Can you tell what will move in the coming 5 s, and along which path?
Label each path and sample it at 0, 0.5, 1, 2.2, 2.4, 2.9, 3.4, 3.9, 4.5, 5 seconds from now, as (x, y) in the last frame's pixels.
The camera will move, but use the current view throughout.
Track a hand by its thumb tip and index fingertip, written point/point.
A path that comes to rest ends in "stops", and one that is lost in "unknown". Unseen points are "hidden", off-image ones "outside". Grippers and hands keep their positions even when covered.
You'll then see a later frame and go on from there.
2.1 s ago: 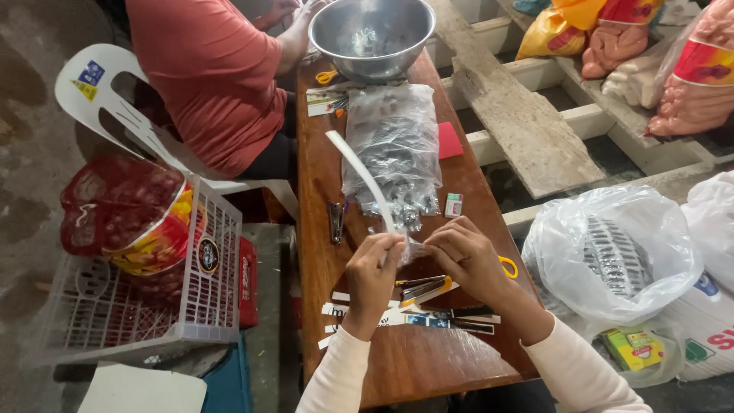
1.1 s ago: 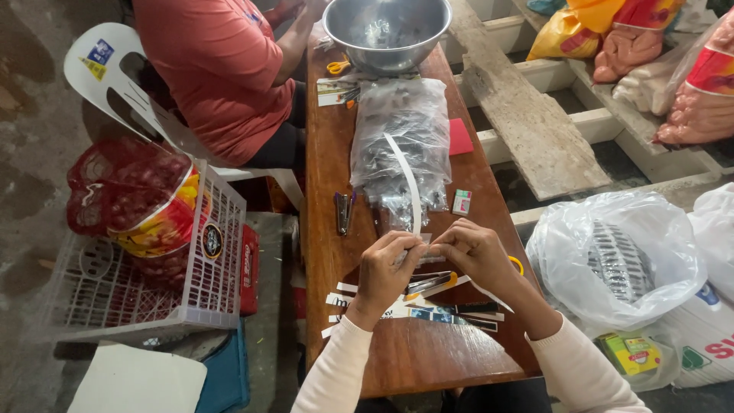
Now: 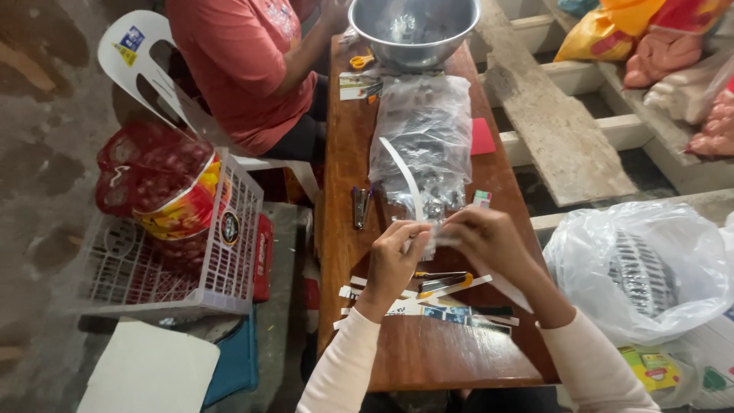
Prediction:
white paper strip with stapled sachets: (417, 204) (429, 203) (447, 203) (450, 204) (440, 203) (438, 205) (439, 207) (438, 206) (435, 205) (446, 202)
small clear sachet of dark bits: (436, 236) (460, 218) (445, 241) (448, 249) (444, 240) (444, 241) (445, 242) (445, 241) (442, 241) (447, 247)
left hand: (427, 234)/(431, 231) (439, 244)/(426, 213) (447, 257)/(440, 220) (445, 244)/(445, 237) (442, 240)/(441, 234) (440, 239)/(439, 232) (442, 240)/(440, 232) (441, 240)/(439, 232) (440, 240)/(438, 233) (447, 243)/(445, 234)
right hand: (448, 230)/(444, 229) (466, 209)/(467, 207) (451, 230)/(451, 227) (444, 236)/(449, 235) (457, 220)/(450, 221) (448, 229)/(449, 228) (452, 228)/(451, 230) (453, 228)/(452, 228) (451, 226)/(449, 228) (440, 236)/(445, 237)

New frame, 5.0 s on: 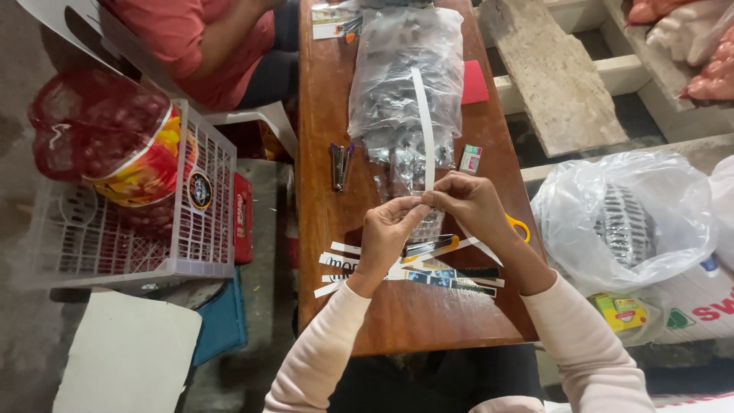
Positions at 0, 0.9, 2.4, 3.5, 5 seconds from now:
white paper strip with stapled sachets: (430, 161) (412, 160) (391, 161) (448, 152) (445, 158)
orange and metal stapler: (431, 247) (431, 247) (419, 245) (459, 211) (457, 207)
small clear sachet of dark bits: (430, 211) (421, 201) (402, 195) hidden hidden
left hand: (430, 207)/(429, 196) (418, 198)/(417, 191) (400, 190)/(399, 184) (437, 214)/(438, 206) (431, 213)/(433, 205)
right hand: (423, 199)/(428, 200) (433, 191)/(431, 191) (422, 267)/(414, 234) (445, 231)/(442, 199) (443, 230)/(448, 201)

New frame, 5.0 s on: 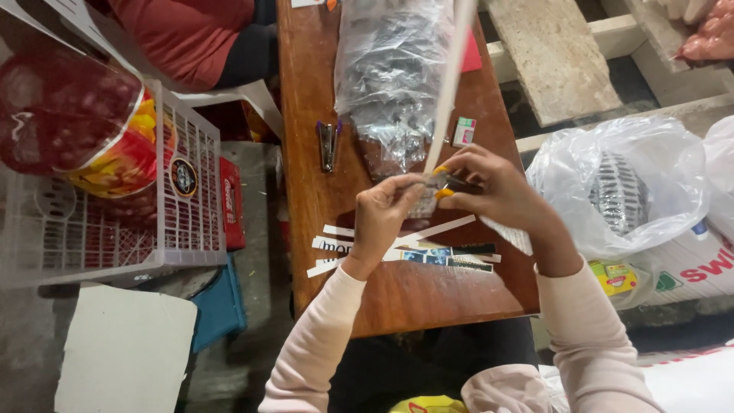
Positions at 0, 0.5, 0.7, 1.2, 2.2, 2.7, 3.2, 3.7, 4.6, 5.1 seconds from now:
white paper strip with stapled sachets: (440, 132) (312, 121) (312, 131) (323, 117) (414, 145) (401, 151) (406, 148) (434, 157) (425, 158) (425, 157)
orange and metal stapler: (454, 184) (422, 223) (438, 225) stops
small clear sachet of dark bits: hidden hidden hidden (428, 140) (444, 183) (429, 159) (442, 154) (433, 189) stops
left hand: (427, 191)/(429, 182) (331, 151)/(327, 140) (320, 155)/(315, 140) (342, 152)/(335, 151) (411, 181)/(426, 181) (404, 178)/(407, 176) (418, 187)/(417, 161) (439, 203)/(427, 161) (422, 189)/(423, 173) (426, 193)/(426, 180)
right hand: (440, 208)/(444, 178) (411, 246)/(415, 207) (444, 174)/(443, 157) (422, 156)/(440, 129) (448, 187)/(444, 197) (448, 142)/(430, 141) (456, 147)/(455, 147) (438, 172)/(440, 170) (428, 172)/(430, 172) (424, 176)/(432, 178)

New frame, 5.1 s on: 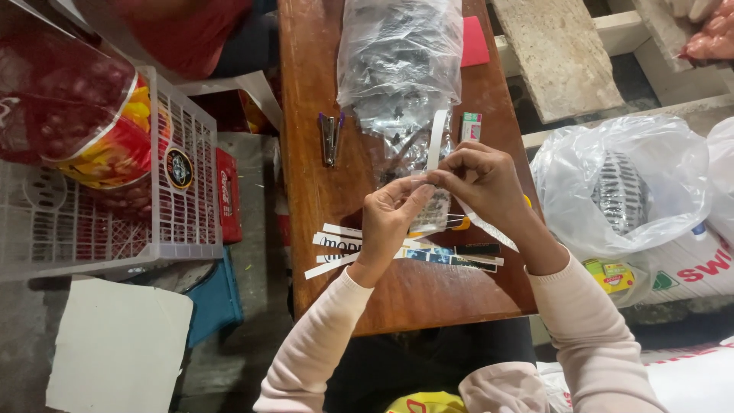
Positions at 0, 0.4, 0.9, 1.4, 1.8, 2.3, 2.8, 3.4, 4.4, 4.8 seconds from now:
white paper strip with stapled sachets: (434, 155) (429, 152) (432, 150) (427, 147) (428, 146) (425, 146) (398, 124) (423, 132) (477, 122) (474, 123)
orange and metal stapler: (443, 225) (443, 225) (443, 225) (443, 225) (443, 225) (443, 225) (431, 225) (463, 175) (450, 187) (447, 187)
small clear sachet of dark bits: (436, 190) (433, 184) (433, 184) (431, 182) (432, 181) (429, 182) (409, 174) (429, 186) hidden hidden
left hand: (433, 192)/(433, 179) (431, 188)/(431, 180) (433, 186)/(432, 177) (427, 184)/(427, 175) (428, 182)/(426, 174) (425, 181)/(425, 173) (410, 175)/(408, 166) (426, 184)/(424, 175) (432, 195)/(433, 180) (428, 195)/(431, 180)
right hand: (432, 174)/(440, 176) (450, 158)/(434, 147) (436, 163)/(430, 156) (442, 157)/(429, 148) (447, 155)/(434, 149) (439, 165)/(436, 163) (428, 247)/(425, 209) (456, 194)/(449, 160) (437, 207)/(437, 183) (430, 206)/(432, 182)

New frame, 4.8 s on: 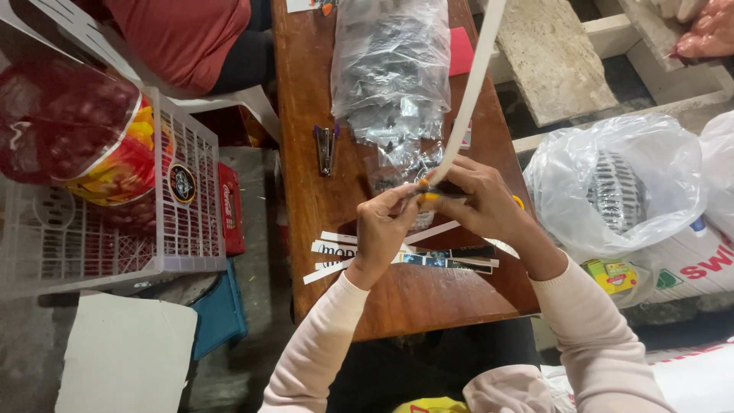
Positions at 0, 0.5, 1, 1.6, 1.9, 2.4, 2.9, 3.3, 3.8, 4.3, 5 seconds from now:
white paper strip with stapled sachets: (461, 128) (374, 121) (317, 137) (375, 139) (393, 142) (399, 146) (415, 145) (401, 150) (392, 158) (413, 156) (420, 153)
orange and metal stapler: (438, 190) (441, 201) (440, 226) stops
small clear sachet of dark bits: hidden hidden (434, 161) (423, 157) (430, 161) (432, 182) (432, 192) (422, 201) (425, 161) (447, 160) (427, 189)
left hand: (420, 199)/(423, 185) (392, 179)/(389, 168) (337, 162)/(326, 149) (384, 179)/(374, 159) (401, 185)/(394, 164) (405, 185)/(413, 173) (420, 187)/(423, 188) (414, 186)/(413, 187) (404, 187)/(406, 171) (423, 196)/(414, 165) (427, 203)/(418, 173)
right hand: (422, 209)/(423, 186) (432, 218)/(431, 195) (448, 168)/(437, 149) (441, 154)/(431, 155) (450, 164)/(430, 154) (453, 183)/(432, 160) (428, 193)/(427, 182) (421, 195)/(426, 199) (439, 148)/(436, 142) (457, 144)/(457, 140) (423, 177)/(429, 167)

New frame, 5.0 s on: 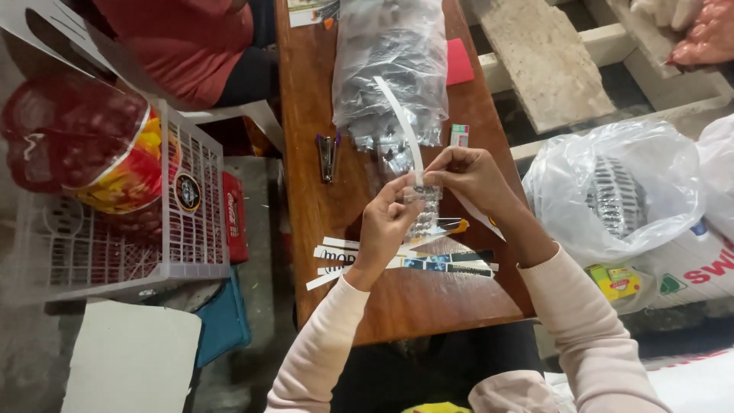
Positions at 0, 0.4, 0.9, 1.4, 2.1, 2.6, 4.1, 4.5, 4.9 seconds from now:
white paper strip with stapled sachets: (416, 158) (422, 157) (424, 147) (419, 148) (413, 151) (413, 146) (410, 140) (375, 133) (395, 141)
orange and metal stapler: (442, 229) (442, 229) (442, 229) (442, 229) (442, 229) (442, 229) (442, 229) (427, 230) (450, 173)
small clear sachet of dark bits: (423, 193) (424, 192) (423, 192) (423, 200) (424, 192) (422, 189) (419, 194) (392, 182) (407, 189)
left hand: (423, 207)/(414, 177) (424, 208)/(415, 171) (418, 202)/(420, 185) (421, 198)/(421, 191) (418, 195)/(418, 188) (417, 195)/(417, 187) (417, 193)/(417, 187) (395, 181)/(394, 177) (406, 190)/(407, 187)
right hand: (419, 181)/(425, 171) (418, 184)/(424, 175) (418, 183)/(424, 173) (412, 188)/(421, 176) (423, 176)/(426, 175) (432, 163)/(427, 173) (425, 177)/(422, 176) (429, 257)/(418, 212) (445, 172)/(439, 162)

